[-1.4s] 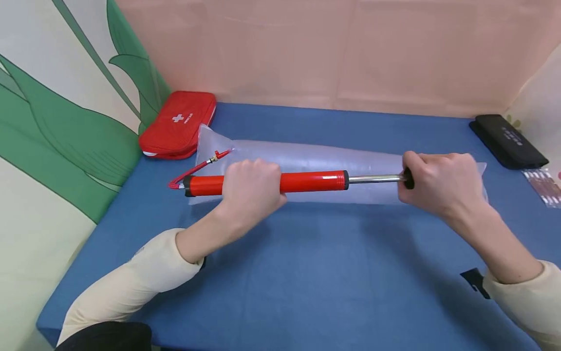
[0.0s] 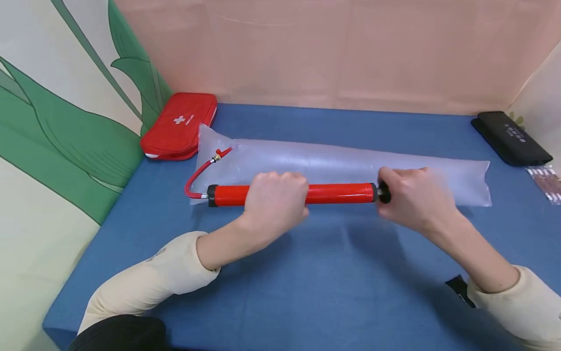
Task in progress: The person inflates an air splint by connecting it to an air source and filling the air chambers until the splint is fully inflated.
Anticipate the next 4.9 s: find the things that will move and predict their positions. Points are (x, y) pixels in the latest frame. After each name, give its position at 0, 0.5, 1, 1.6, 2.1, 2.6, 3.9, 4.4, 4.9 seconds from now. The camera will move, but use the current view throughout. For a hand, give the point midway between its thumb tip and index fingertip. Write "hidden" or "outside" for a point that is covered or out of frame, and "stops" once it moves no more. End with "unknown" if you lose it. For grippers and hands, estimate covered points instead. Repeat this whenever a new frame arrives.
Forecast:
red hand air pump: (302, 194) (307, 203) (304, 196) (312, 197) (314, 204) (300, 190) (307, 201) (296, 188) (303, 205)
left hand: (291, 202) (300, 210) (291, 207) (299, 207) (308, 208) (297, 197) (299, 206) (290, 197) (302, 215)
right hand: (382, 193) (374, 202) (406, 196) (390, 194) (379, 204) (413, 186) (366, 196) (392, 187) (360, 207)

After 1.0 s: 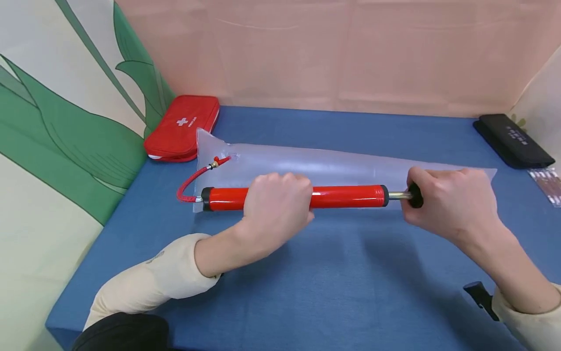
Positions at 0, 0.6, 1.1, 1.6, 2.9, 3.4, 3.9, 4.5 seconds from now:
red hand air pump: (305, 197) (313, 199) (315, 205) (302, 191) (308, 202) (297, 189) (304, 207) hidden
left hand: (293, 208) (300, 208) (309, 209) (298, 198) (301, 208) (291, 198) (303, 216) unknown
right hand: (407, 197) (391, 195) (380, 205) (414, 188) (367, 198) (393, 189) (361, 209) unknown

